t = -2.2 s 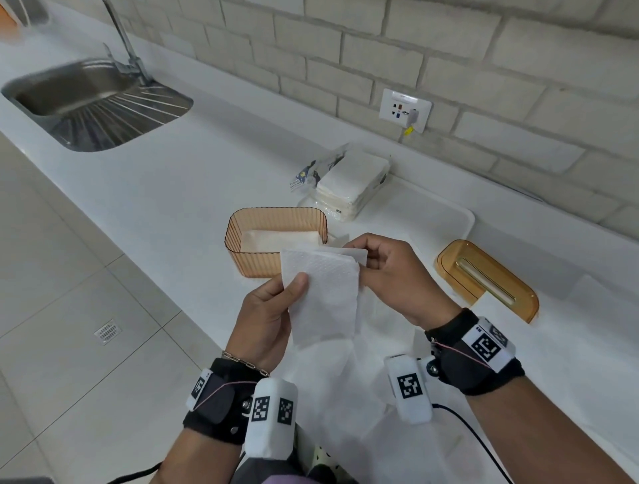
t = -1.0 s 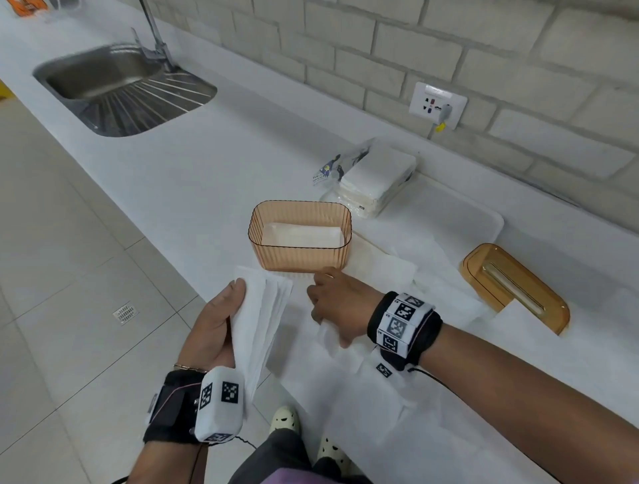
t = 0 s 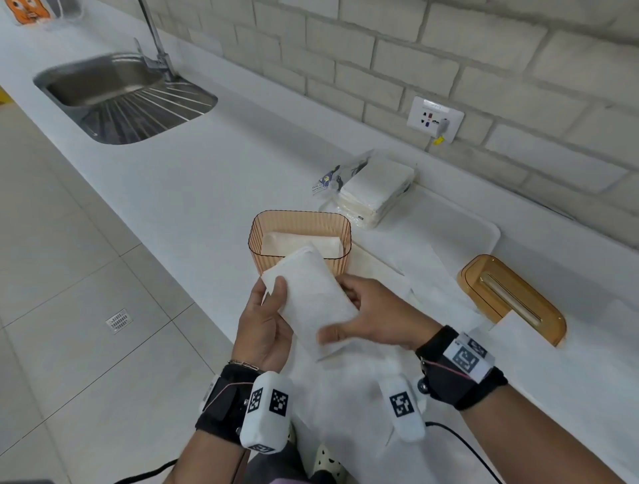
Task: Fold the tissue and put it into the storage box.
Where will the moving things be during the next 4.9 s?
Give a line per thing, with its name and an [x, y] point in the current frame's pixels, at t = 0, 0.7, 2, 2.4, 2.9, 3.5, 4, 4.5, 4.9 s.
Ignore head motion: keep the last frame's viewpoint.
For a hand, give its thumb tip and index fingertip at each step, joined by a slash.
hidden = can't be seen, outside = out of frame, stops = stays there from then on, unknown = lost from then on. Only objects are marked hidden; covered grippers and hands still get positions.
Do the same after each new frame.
folded white tissue stack: [312, 297] [309, 316] [297, 246] [305, 239] [308, 248] [298, 245] stops
folded white tissue stack: hidden hidden hidden hidden hidden [368, 267] [318, 254] [300, 233] [373, 277]
left hand: [283, 280]/[284, 271] [288, 339]/[288, 315] [256, 239]/[256, 243] [268, 227]/[265, 234] [267, 235]/[266, 224] [371, 295]/[369, 247] [308, 250]/[313, 248] [293, 244]/[304, 250] [361, 270]/[377, 275]
right hand: [316, 325]/[321, 301] [317, 339]/[327, 299] [353, 261]/[356, 257] [364, 316]/[383, 268] [362, 319]/[385, 274] [371, 288]/[372, 266] [367, 298]/[372, 271] [382, 268]/[384, 253] [380, 291]/[383, 265]

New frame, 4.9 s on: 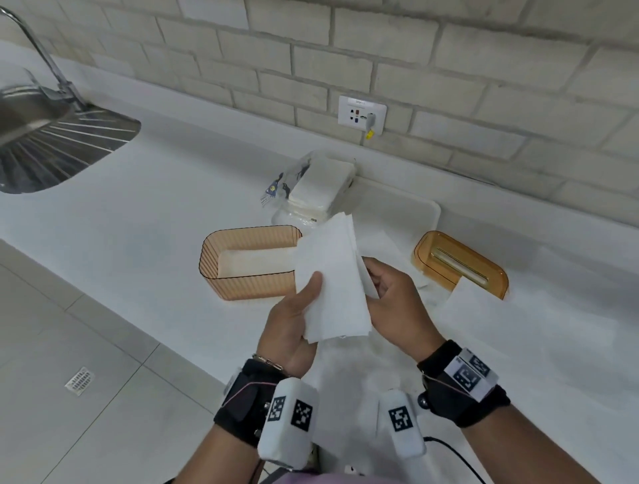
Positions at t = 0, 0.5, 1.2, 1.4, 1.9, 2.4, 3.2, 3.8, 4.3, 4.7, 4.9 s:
folded white tissue stack: [333, 279] [308, 313] [281, 312] [282, 315] [255, 250] [267, 259] [253, 259] stops
folded white tissue stack: hidden hidden hidden hidden hidden hidden [323, 293] [260, 326] [331, 285] [346, 308] [345, 315]
left hand: [321, 275]/[337, 275] [299, 324]/[267, 290] [264, 330]/[265, 314] [270, 327]/[268, 315] [220, 251]/[222, 248] [228, 257]/[228, 257] [320, 296]/[312, 299] [259, 313]/[258, 327] [276, 283]/[294, 279] [314, 283]/[333, 290] [303, 278]/[335, 290]
right hand: [342, 290]/[340, 265] [334, 296]/[330, 280] [298, 322]/[297, 302] [300, 322]/[301, 307] [346, 319]/[340, 281] [374, 307]/[369, 294] [334, 294]/[332, 262] [358, 355]/[342, 320] [340, 264]/[343, 256] [348, 267]/[350, 280] [358, 264]/[366, 297]

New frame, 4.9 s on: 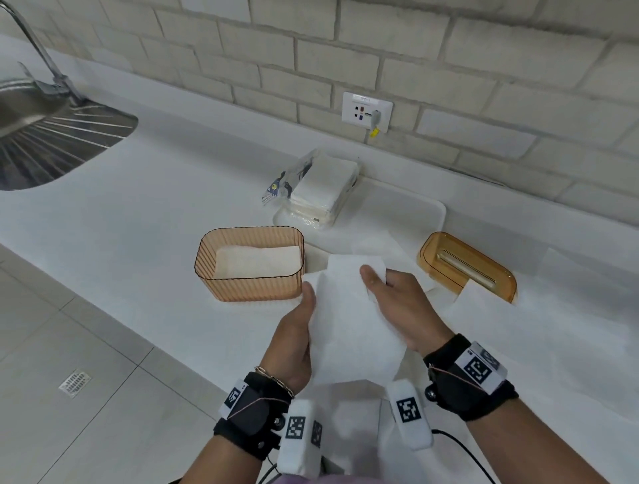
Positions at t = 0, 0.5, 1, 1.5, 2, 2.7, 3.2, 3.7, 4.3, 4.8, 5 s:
folded white tissue stack: [351, 319] [350, 323] [348, 318] [350, 329] [343, 326] [340, 314] [324, 321] [329, 338] [354, 292] [339, 300] [325, 307]
left hand: [307, 281]/[340, 293] [314, 299]/[329, 302] [301, 294]/[321, 299] [317, 296]/[328, 316] [311, 293]/[338, 301] [325, 296]/[341, 301] [312, 306]/[316, 299] [313, 305]/[331, 304] [336, 270]/[351, 268] [324, 309]/[301, 274] [311, 321]/[301, 307]
right hand: [364, 267]/[373, 301] [370, 273]/[368, 302] [405, 245]/[410, 262] [341, 308]/[353, 301] [335, 290]/[347, 281] [346, 277]/[358, 291] [380, 270]/[403, 243] [375, 270]/[406, 256] [356, 278]/[371, 284] [362, 303]/[369, 294] [340, 308]/[344, 297]

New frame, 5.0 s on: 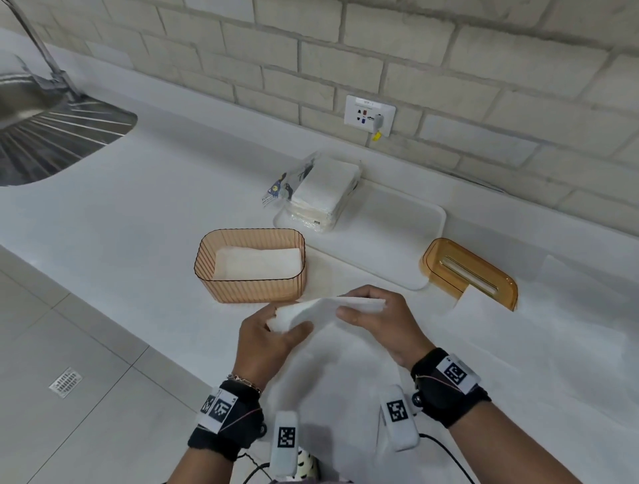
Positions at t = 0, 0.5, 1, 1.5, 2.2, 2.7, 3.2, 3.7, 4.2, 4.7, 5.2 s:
folded white tissue stack: [326, 310] [321, 311] [320, 315] [319, 306] [319, 305] [310, 300] [310, 312] stops
left hand: [311, 325]/[301, 311] [312, 325]/[300, 311] [297, 336]/[293, 308] [303, 323]/[297, 313] [328, 330]/[313, 321] [300, 308]/[288, 299] [306, 329]/[295, 321] [310, 320]/[298, 309] [306, 320]/[297, 310] [306, 320]/[296, 313] [307, 325]/[295, 316]
right hand: [341, 312]/[345, 301] [332, 327]/[336, 300] [342, 327]/[342, 309] [341, 312]/[346, 301] [319, 319]/[317, 300] [341, 311]/[343, 299] [324, 320]/[327, 307] [321, 322]/[327, 308] [324, 322]/[331, 302] [335, 313]/[334, 299] [319, 331]/[322, 308]

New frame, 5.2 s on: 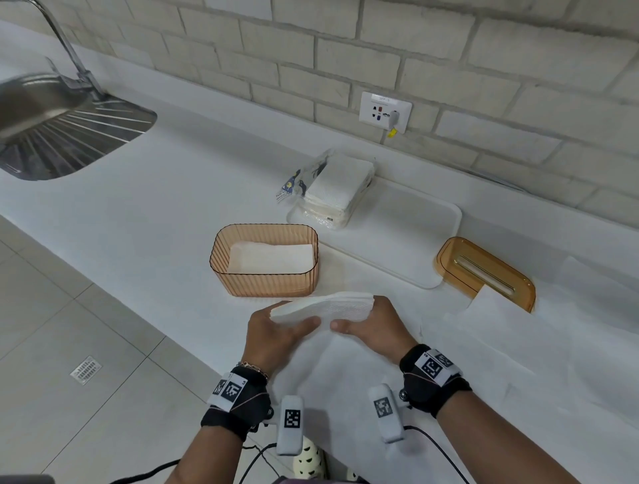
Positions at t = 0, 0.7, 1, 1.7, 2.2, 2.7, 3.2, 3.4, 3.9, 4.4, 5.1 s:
folded white tissue stack: [323, 306] [260, 246] [274, 248] [279, 258] [272, 258] stops
folded white tissue stack: hidden hidden hidden hidden [358, 330] [346, 318] [331, 350] [317, 365] [401, 357] [403, 383] [359, 337]
left hand: [318, 320]/[307, 310] [233, 241]/[233, 246] [254, 246]/[252, 244] [235, 251]/[225, 233] [330, 321]/[314, 307] [348, 304]/[346, 303] [323, 335]/[325, 337] [305, 350]/[312, 350] [355, 350]/[378, 345] [374, 364]/[402, 364] [359, 343]/[364, 340]
right hand: [330, 326]/[334, 304] [324, 274]/[323, 268] [324, 358]/[328, 320] [343, 388]/[347, 357] [348, 330]/[353, 290] [437, 410]/[395, 341] [427, 391]/[419, 373] [426, 348]/[430, 335] [415, 328]/[407, 299] [402, 366]/[402, 326] [368, 349]/[383, 326]

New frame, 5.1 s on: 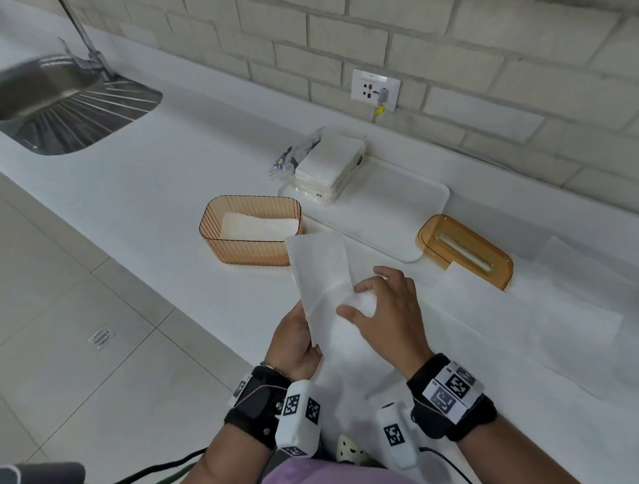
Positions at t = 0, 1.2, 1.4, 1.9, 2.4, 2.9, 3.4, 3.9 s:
folded white tissue stack: [332, 299] [320, 287] [323, 289] [331, 295] [336, 307] [326, 311] [326, 300] [327, 302]
left hand: [330, 304]/[336, 303] [315, 289]/[325, 287] [318, 298]/[326, 289] [312, 304]/[327, 289] [299, 284]/[314, 281] [311, 287]/[319, 283] [287, 279]/[309, 278] [287, 283]/[310, 283]
right hand: [339, 311]/[356, 291] [320, 266]/[330, 266] [322, 271]/[333, 270] [329, 275]/[334, 273] [339, 291]/[339, 273] [322, 291]/[353, 257] [337, 295]/[351, 288] [342, 292]/[353, 287]

